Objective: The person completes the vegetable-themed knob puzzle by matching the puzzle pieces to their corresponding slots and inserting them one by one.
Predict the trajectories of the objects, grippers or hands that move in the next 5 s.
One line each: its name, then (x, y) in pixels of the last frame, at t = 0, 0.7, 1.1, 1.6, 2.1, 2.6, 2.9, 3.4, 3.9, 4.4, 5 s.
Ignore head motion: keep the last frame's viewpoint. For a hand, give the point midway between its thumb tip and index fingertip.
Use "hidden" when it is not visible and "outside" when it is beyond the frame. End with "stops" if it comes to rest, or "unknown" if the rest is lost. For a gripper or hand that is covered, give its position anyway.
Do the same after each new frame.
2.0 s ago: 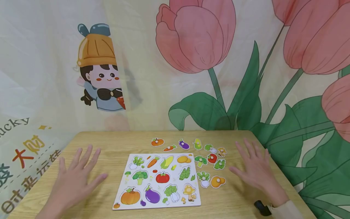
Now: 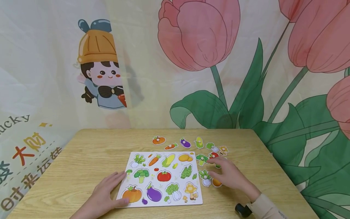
white radish puzzle piece: (206, 178) (206, 178) (205, 179) (205, 179) (195, 169) (171, 159) (159, 156) (148, 157) (140, 159) (136, 161) (136, 161)
right hand: (197, 166) (196, 171) (194, 175) (194, 176) (186, 166) (164, 157) (152, 154) (141, 155) (135, 156) (130, 159) (128, 158)

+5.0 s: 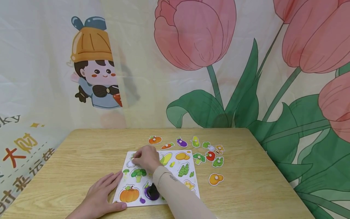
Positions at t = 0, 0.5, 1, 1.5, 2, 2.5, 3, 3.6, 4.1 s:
right hand: (125, 158) (125, 158) (126, 158) (133, 155) (145, 149) (170, 143) (195, 141) (190, 142) (170, 141)

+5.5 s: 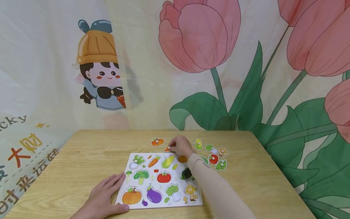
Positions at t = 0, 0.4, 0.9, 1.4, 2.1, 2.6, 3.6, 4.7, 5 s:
orange carrot puzzle piece: (169, 148) (167, 148) (160, 154) (153, 161) stops
right hand: (160, 147) (158, 147) (151, 153) (146, 158) (145, 160) (145, 160) (148, 155) (193, 145) (193, 142)

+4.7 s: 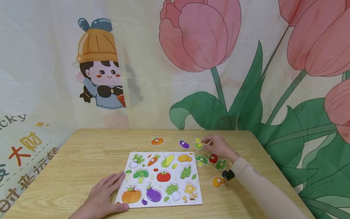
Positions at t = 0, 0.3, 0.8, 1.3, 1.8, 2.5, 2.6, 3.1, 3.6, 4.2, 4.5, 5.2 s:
yellow corn puzzle piece: (198, 144) (198, 144) (198, 144) (197, 144) (197, 144) (186, 152) (184, 155) (171, 160) (168, 161) stops
right hand: (193, 144) (193, 142) (190, 142) (189, 143) (188, 143) (178, 150) (176, 151) (164, 156) (160, 158) stops

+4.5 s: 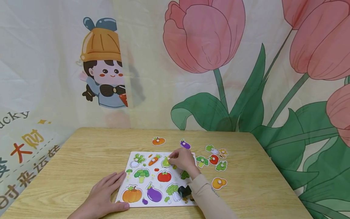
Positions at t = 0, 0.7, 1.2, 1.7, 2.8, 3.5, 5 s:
orange-brown potato puzzle piece: (219, 183) (219, 183) (219, 183) (219, 183) (219, 183) (219, 183) (202, 164)
right hand: (161, 158) (161, 159) (161, 159) (174, 151) (210, 173) (209, 181) (193, 163)

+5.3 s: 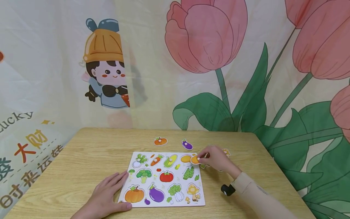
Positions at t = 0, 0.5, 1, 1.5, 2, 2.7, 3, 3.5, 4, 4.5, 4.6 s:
orange-brown potato puzzle piece: (197, 159) (190, 157) stops
right hand: (188, 158) (181, 155) (179, 156) (178, 156) (178, 157) (185, 152) (194, 152) (195, 158) stops

